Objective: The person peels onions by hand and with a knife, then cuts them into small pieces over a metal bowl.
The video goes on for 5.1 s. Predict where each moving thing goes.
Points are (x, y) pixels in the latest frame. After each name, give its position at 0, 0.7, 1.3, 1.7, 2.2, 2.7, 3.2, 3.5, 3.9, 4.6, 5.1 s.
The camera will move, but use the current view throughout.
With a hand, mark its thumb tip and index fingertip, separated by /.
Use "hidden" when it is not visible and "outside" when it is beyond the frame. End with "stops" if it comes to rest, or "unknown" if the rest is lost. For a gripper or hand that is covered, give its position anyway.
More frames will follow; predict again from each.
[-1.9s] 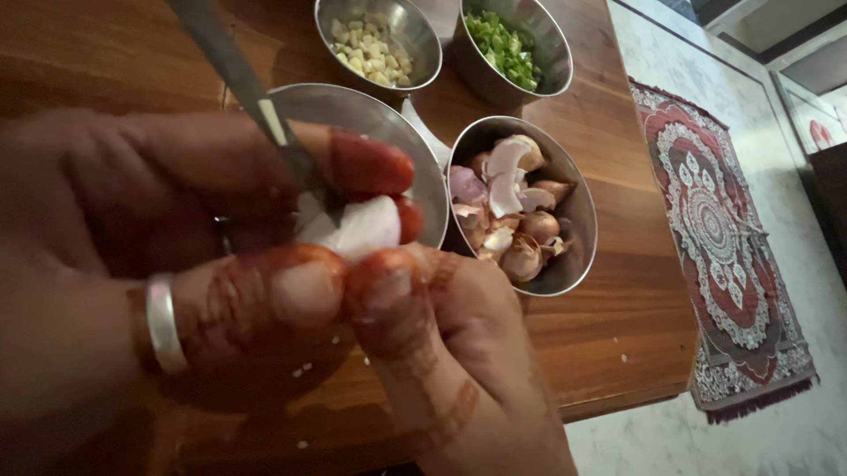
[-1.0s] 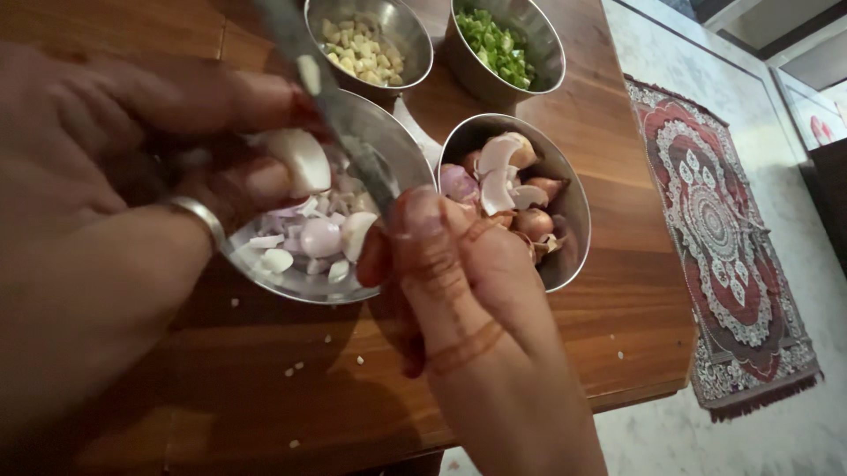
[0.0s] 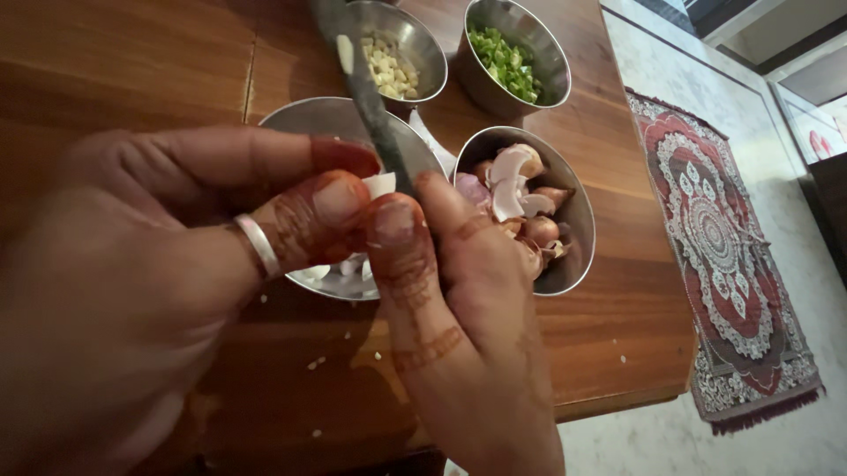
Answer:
black-handled knife: (381, 135) (372, 126) (422, 87) (386, 66) (392, 53) (405, 76) (405, 57) (398, 41) (378, 49) (395, 56) (388, 51)
peeled onion piece: (376, 186) (375, 175) (408, 138) (392, 141) (413, 139) (412, 141) (385, 131) (390, 116) (402, 124) (393, 130) (384, 124)
left hand: (341, 198)/(364, 170) (358, 180)/(350, 139) (374, 154)/(396, 115) (362, 151)/(378, 98) (391, 151)/(384, 99) (385, 164)/(396, 110) (361, 142)/(381, 113) (346, 124)/(375, 116) (367, 141)/(386, 106) (350, 134)/(373, 92) (339, 131)/(364, 135)
right hand: (382, 199)/(402, 184) (401, 185)/(389, 234) (423, 183)/(436, 174) (414, 182)/(404, 185) (437, 158)/(410, 261) (446, 157)/(407, 247) (450, 133)/(387, 226) (411, 155)/(365, 208) (419, 148)/(393, 279) (420, 143)/(389, 280) (416, 155)/(382, 213)

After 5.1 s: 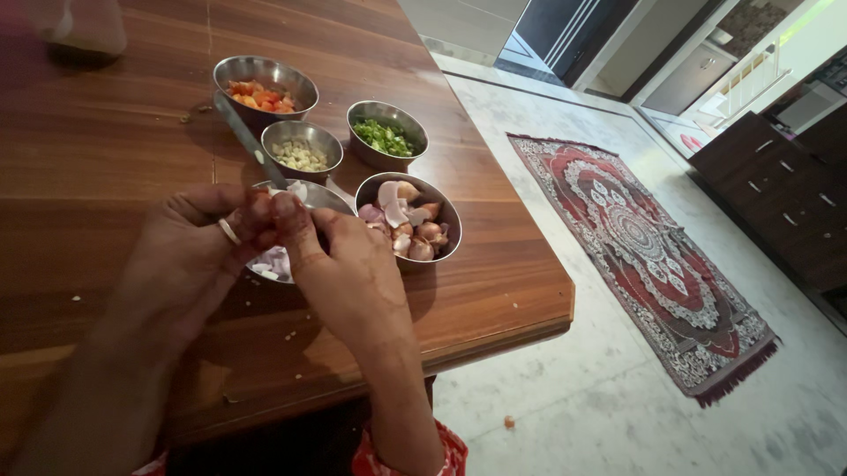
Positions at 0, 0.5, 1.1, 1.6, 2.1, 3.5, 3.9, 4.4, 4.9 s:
black-handled knife: (266, 164) (258, 179) (266, 165) (250, 175) (311, 193) (283, 143) (270, 162) (265, 177) (276, 172)
left hand: (259, 201)/(273, 201) (272, 205)/(279, 196) (259, 195)/(268, 183) (261, 204)/(266, 197) (237, 204)/(259, 177) (274, 209)/(279, 194) (267, 216)/(285, 206) (271, 217)/(279, 196) (279, 214)/(295, 212)
right hand: (282, 197)/(292, 235) (286, 203)/(290, 248) (287, 203)/(293, 239) (279, 206)/(280, 218) (311, 221)/(338, 216) (302, 195)/(323, 191) (284, 198)/(289, 221) (300, 199)/(309, 269) (304, 196)/(295, 242)

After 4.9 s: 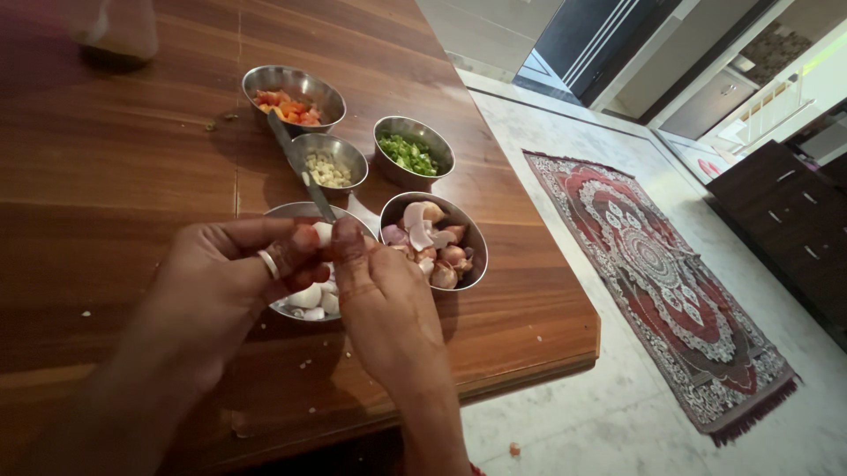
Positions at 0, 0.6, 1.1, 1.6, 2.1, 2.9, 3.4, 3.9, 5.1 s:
black-handled knife: (315, 193) (303, 207) (315, 197) (300, 205) (302, 212) (331, 197) (343, 176) (317, 192) (298, 196)
peeled onion piece: (306, 295) (306, 295) (306, 295) (306, 295) (306, 295) (326, 252) (338, 226) (341, 229) (312, 235)
left hand: (313, 236)/(329, 233) (311, 240)/(320, 227) (310, 238)/(330, 236) (310, 244)/(320, 226) (306, 255)/(307, 233) (303, 270)/(316, 241) (319, 232)/(335, 210) (315, 242)/(328, 222) (303, 244)/(320, 224)
right hand: (345, 221)/(328, 264) (341, 227)/(350, 310) (339, 224)/(325, 274) (332, 223)/(334, 293) (343, 235)/(350, 294) (375, 219)/(367, 284) (351, 215)/(346, 255) (346, 228)/(328, 280) (344, 216)/(348, 297)

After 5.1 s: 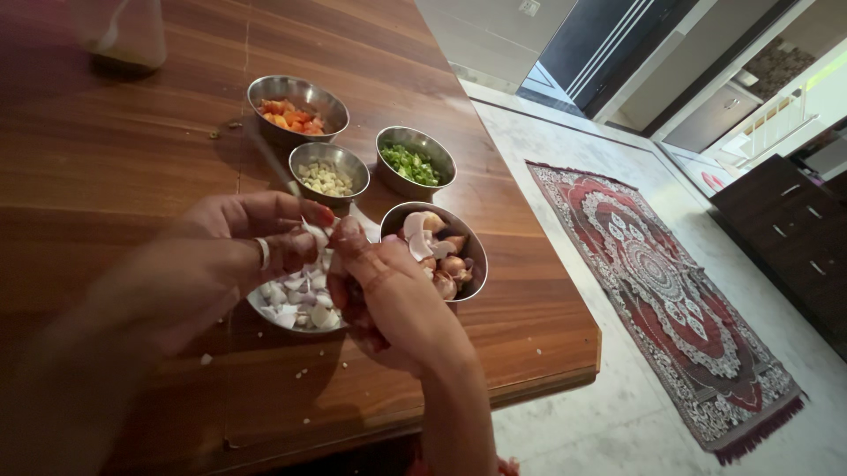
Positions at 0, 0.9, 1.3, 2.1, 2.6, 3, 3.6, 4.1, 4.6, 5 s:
black-handled knife: (302, 201) (314, 199) (326, 193) (302, 208) (315, 196) (301, 206) (315, 206) (324, 190) (314, 197) (303, 201)
left hand: (305, 248)/(322, 229) (313, 243)/(324, 233) (313, 239)/(330, 224) (300, 250)/(315, 228) (311, 239)/(327, 236) (306, 247)/(317, 232) (267, 258)/(315, 223) (319, 232)/(329, 216) (314, 243)/(335, 239) (307, 244)/(320, 229)
right hand: (347, 221)/(349, 301) (332, 226)/(335, 280) (333, 216)/(344, 248) (334, 225)/(349, 311) (339, 220)/(328, 273) (331, 223)/(340, 303) (357, 232)/(358, 279) (339, 224)/(349, 259) (332, 224)/(326, 276) (335, 234)/(337, 307)

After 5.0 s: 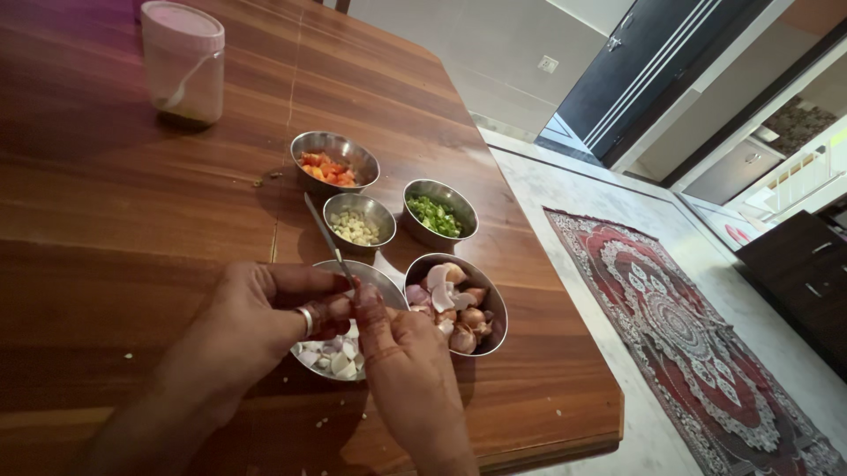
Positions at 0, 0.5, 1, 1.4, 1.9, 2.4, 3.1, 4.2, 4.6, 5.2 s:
black-handled knife: (341, 262) (348, 256) (337, 266) (349, 256) (334, 266) (343, 259) (337, 269) (468, 244) (490, 264) (508, 277)
left hand: (343, 302)/(355, 286) (341, 299)/(363, 294) (338, 307)/(352, 295) (341, 298)/(362, 290) (342, 309)/(356, 292) (338, 306)/(355, 293) (333, 306)/(343, 286) (300, 298)/(331, 280) (392, 312)/(398, 296) (478, 366)/(459, 364)
right hand: (369, 293)/(370, 363) (349, 282)/(364, 304) (355, 285)/(358, 341) (359, 294)/(370, 310) (354, 285)/(357, 353) (357, 292)/(361, 326) (368, 278)/(372, 367) (458, 286)/(473, 289) (480, 304)/(490, 311) (495, 308)/(502, 316)

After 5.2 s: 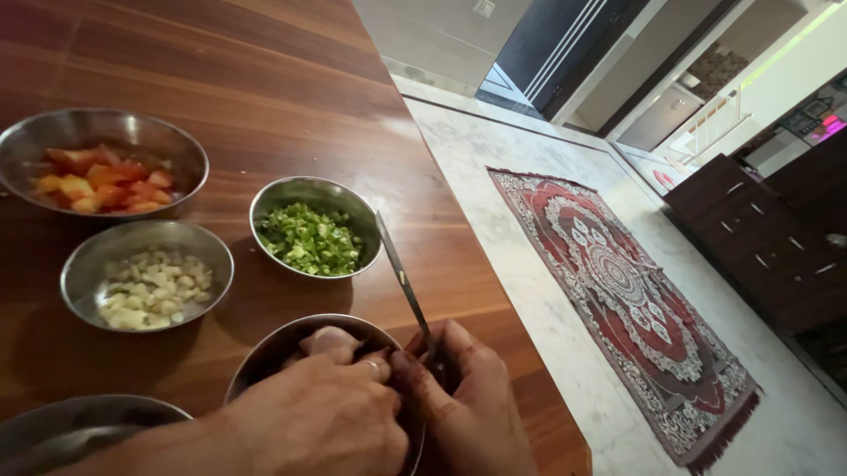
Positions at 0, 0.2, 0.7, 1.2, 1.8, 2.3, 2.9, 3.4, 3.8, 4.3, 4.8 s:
black-handled knife: (416, 311) (415, 311) (426, 297) (427, 287) (406, 303) (420, 301) (371, 354) (350, 354) (332, 380) (308, 365) (330, 371)
small pinkish-brown onion: hidden hidden hidden hidden (325, 374) (347, 362) (357, 414) (339, 432) (301, 451) (249, 447) (254, 424)
left hand: (374, 463)/(347, 462) (356, 435)/(353, 441) (357, 448)/(346, 416) (356, 397)/(381, 358) (334, 415)/(354, 392) (369, 369)/(384, 327) (382, 449)/(375, 392) (366, 444)/(346, 391) outside/(299, 390) outside/(273, 394) (290, 465)/(274, 383)
right hand: (399, 362)/(411, 369) (402, 362)/(407, 365) (408, 352)/(418, 359) (453, 322)/(414, 321) (408, 342)/(410, 353) (423, 375)/(398, 379) (420, 393)/(355, 469) (402, 401)/outside (384, 414)/outside (330, 430)/(360, 444) (328, 429)/(385, 417)

